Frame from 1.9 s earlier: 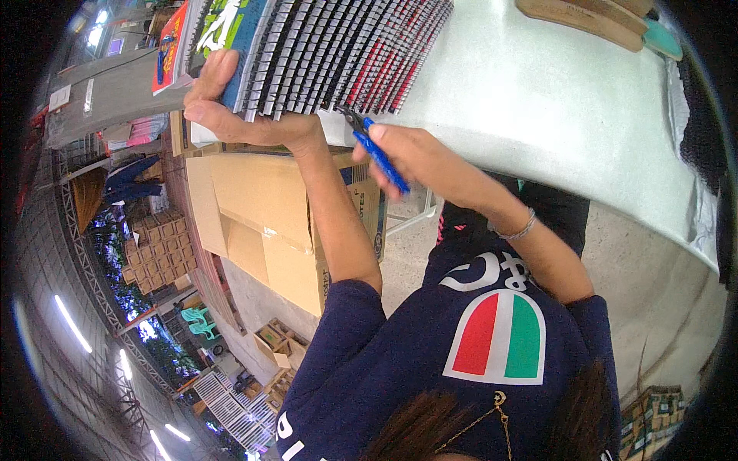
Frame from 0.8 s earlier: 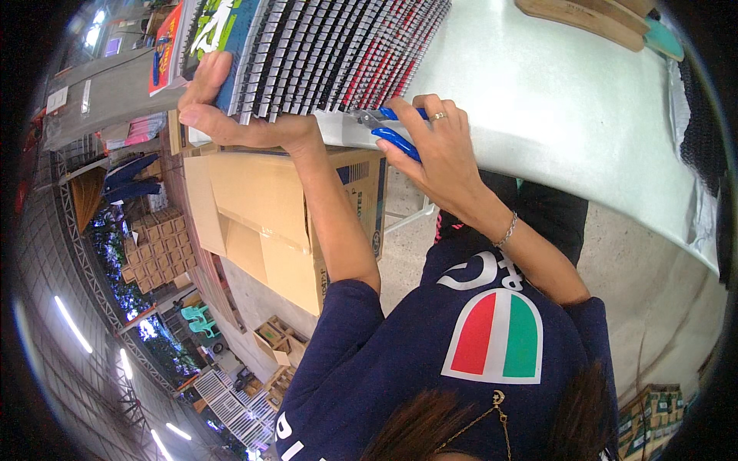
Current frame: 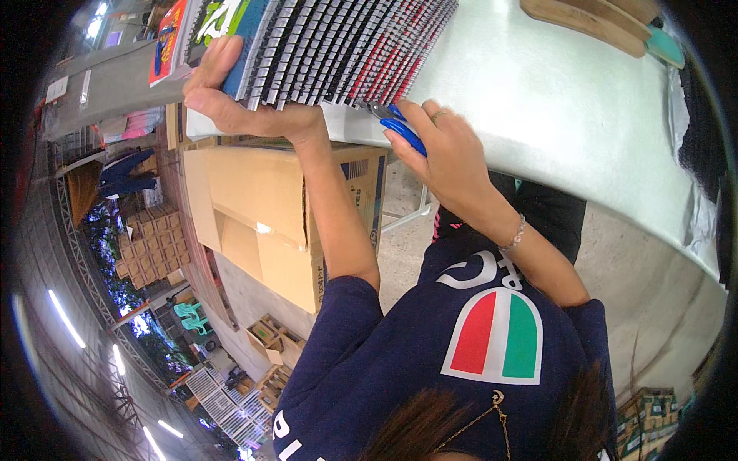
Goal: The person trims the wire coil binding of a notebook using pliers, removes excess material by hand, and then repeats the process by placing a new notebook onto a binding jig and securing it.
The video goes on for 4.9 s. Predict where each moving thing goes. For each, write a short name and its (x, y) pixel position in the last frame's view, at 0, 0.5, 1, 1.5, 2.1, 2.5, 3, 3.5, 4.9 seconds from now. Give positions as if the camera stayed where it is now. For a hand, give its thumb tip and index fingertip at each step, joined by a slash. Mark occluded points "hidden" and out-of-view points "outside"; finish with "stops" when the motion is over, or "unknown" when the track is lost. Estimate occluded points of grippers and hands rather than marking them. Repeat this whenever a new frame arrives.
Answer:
blue-handled wire cutters: (397, 122) (400, 124) (404, 145) (406, 123) (412, 124) (406, 111) (416, 120) (417, 119) (421, 123)
right hand: (388, 140)/(398, 113) (395, 142)/(407, 103) (392, 123)/(395, 142) (399, 138)/(410, 107) (407, 139)/(420, 104) (403, 131)/(420, 128) (409, 133)/(420, 101) (410, 134)/(420, 100) (415, 138)/(428, 110)

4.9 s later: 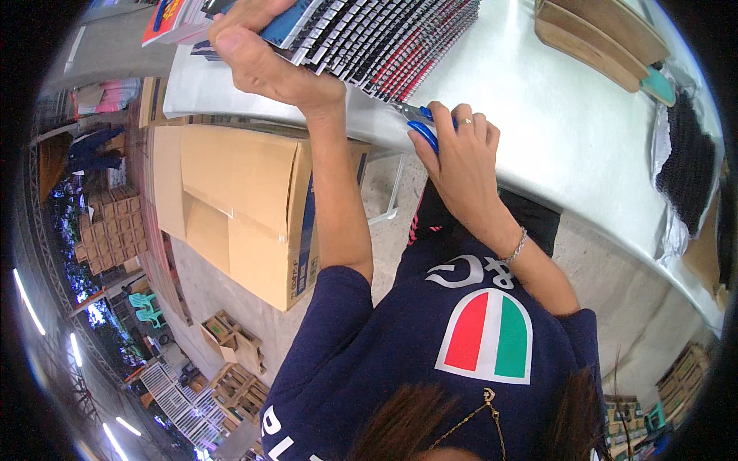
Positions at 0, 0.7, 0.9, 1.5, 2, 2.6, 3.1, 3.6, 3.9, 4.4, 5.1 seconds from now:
blue-handled wire cutters: (422, 122) (412, 119) (421, 118) (408, 117) (401, 115) (420, 114) (410, 117) (411, 116) (410, 117) (421, 128) (413, 118)
stack of spiral notebooks with blue and green cover: (363, 40) (362, 43) (361, 43) (359, 27) (354, 24) (364, 21) (359, 27) (361, 29) (360, 31) (361, 26) (362, 23)
left hand: (216, 56)/outside (209, 61)/outside (213, 58)/outside (188, 64)/outside (181, 63)/(233, 6) (193, 55)/(249, 6) (190, 62)/(250, 5) (197, 62)/(252, 4) (190, 64)/(253, 2) (188, 61)/(250, 2) (185, 59)/outside
right hand: (414, 136)/(431, 110) (404, 129)/(422, 106) (410, 127)/(428, 121) (401, 132)/(418, 103) (393, 131)/(413, 103) (412, 127)/(432, 104) (402, 127)/(419, 105) (404, 129)/(423, 108) (405, 130)/(423, 108) (393, 101)/(411, 133) (407, 132)/(426, 105)

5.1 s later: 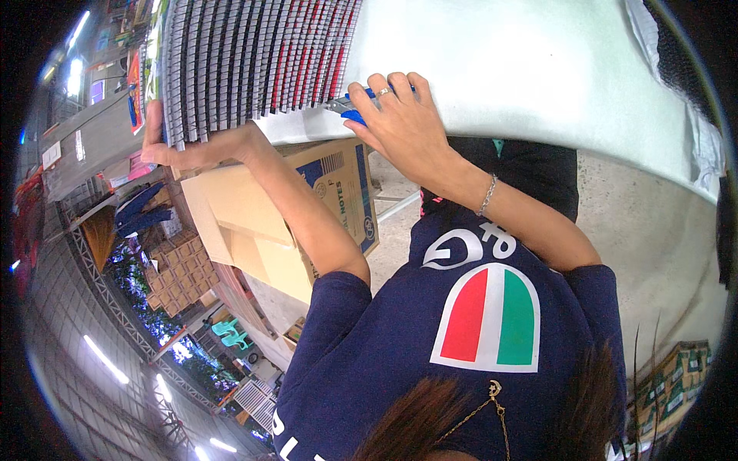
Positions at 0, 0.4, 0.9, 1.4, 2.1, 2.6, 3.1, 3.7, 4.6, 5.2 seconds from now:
blue-handled wire cutters: (353, 108) (353, 109) (348, 109) (344, 109) (332, 106) (345, 106) (341, 109) (350, 91) (333, 108) (334, 107)
stack of spiral notebooks with blue and green cover: (250, 63) (251, 61) (250, 63) (249, 64) (249, 63) (251, 66) (250, 72) (249, 75) stops
right hand: (353, 123)/(358, 91) (350, 122)/(357, 94) (347, 119)/(351, 91) (343, 118)/(349, 94) (340, 117)/(361, 99) (350, 118)/(356, 87) (348, 120)/(354, 94) (364, 97)/(380, 76) (359, 114)/(360, 92) (366, 106)/(368, 82)

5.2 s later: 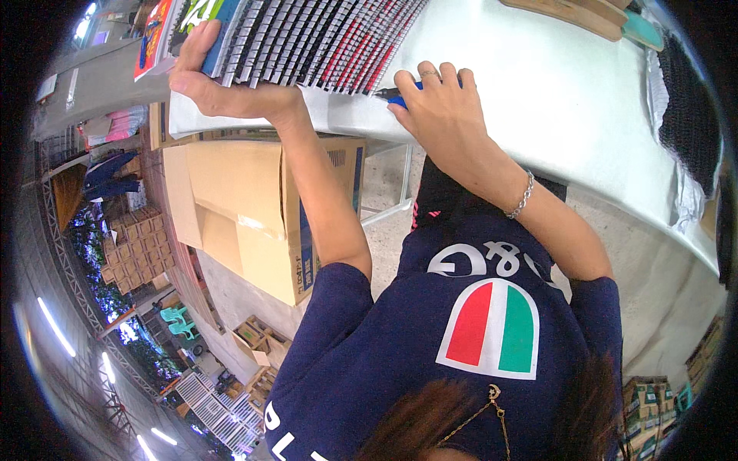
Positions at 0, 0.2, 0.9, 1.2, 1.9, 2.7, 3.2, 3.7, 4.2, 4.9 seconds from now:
blue-handled wire cutters: (398, 97) (396, 100) (444, 107) (474, 73) (602, 99) stops
stack of spiral notebooks with blue and green cover: (300, 44) (300, 44) (313, 22) (303, 0) outside outside outside outside (312, 2) outside
wooden binding jig: (571, 14) (571, 14) (571, 14) (571, 14) (571, 14) (594, 21) (620, 46) stops
left hand: (170, 101)/(206, 31) (169, 105)/(209, 27) (183, 81)/(218, 25) (178, 106)/(167, 69) (259, 41)/(282, 30) (317, 89)/(302, 62) (326, 80)/(304, 56) (323, 81)/(304, 59) (313, 82)/(302, 60) (327, 78)/(306, 57)
right hand: (398, 107)/(408, 85) (400, 110)/(407, 85) (388, 89)/(407, 90) (459, 72)/(485, 72) (444, 22)/outside (609, 7)/outside outside outside unknown

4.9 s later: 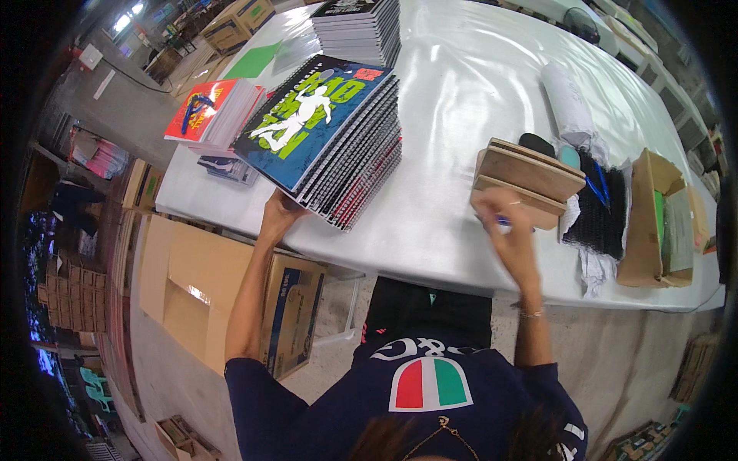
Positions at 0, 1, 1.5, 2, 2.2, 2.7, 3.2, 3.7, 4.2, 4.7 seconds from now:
stack of spiral notebooks with blue and green cover: (323, 138) (369, 112) (430, 73) (434, 43) (433, 41) (429, 32) stops
wooden binding jig: (527, 183) (527, 183) (527, 183) (527, 183) (527, 183) (527, 183) (525, 186) (484, 148) (427, 220) (428, 224)
left hand: (312, 208)/(300, 186) (349, 183)/(333, 158) (403, 140)/(380, 112) (418, 104)/(395, 95) (417, 97)/(398, 93) (408, 93)/(405, 88) (381, 136)/(384, 128) (251, 130)/(260, 106) (155, 117)/(159, 104) (186, 166)/(206, 164)
right hand: (489, 212)/(485, 199) (394, 234)/(404, 206) (433, 151)/(462, 124) (450, 108)/(470, 87) (449, 101)/(465, 80) (436, 74)/(450, 57) (536, 182)/(535, 155) (499, 144)/(502, 118) (441, 215)/(442, 188) (411, 161)/(411, 155)

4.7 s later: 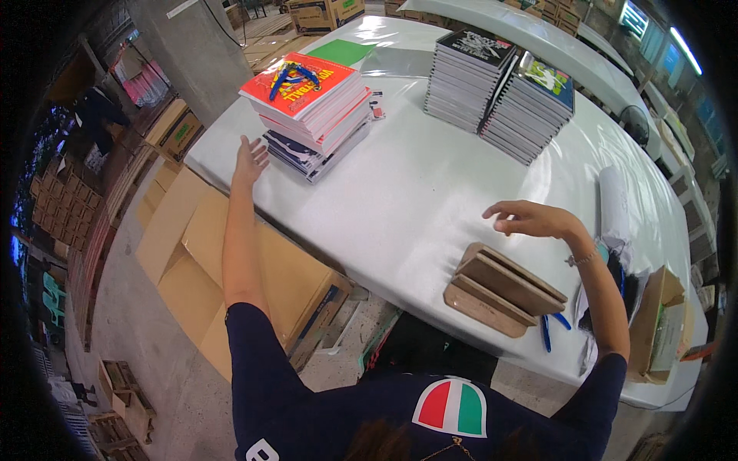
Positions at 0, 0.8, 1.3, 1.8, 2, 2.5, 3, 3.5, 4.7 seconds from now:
stack of unbound notebooks with orange cover: (309, 113) (306, 111) (303, 113) (305, 114) (310, 109) (309, 108) (323, 111) (364, 140) (518, 180)
left hand: (238, 132)/(257, 138) (258, 132)/(271, 136) (250, 151)/(264, 144) (254, 149)/(267, 143) (256, 143)/(271, 138) (260, 143)/(278, 136) (271, 135)/(297, 136) unknown
right hand: (493, 227)/(486, 217) (375, 141)/(380, 123) (365, 113)/(375, 113) (365, 114)/(368, 116) (369, 116)/(375, 113) (371, 120)/(380, 118) (392, 140)/(404, 136) (431, 180)/(438, 176) (540, 249)/(543, 230)

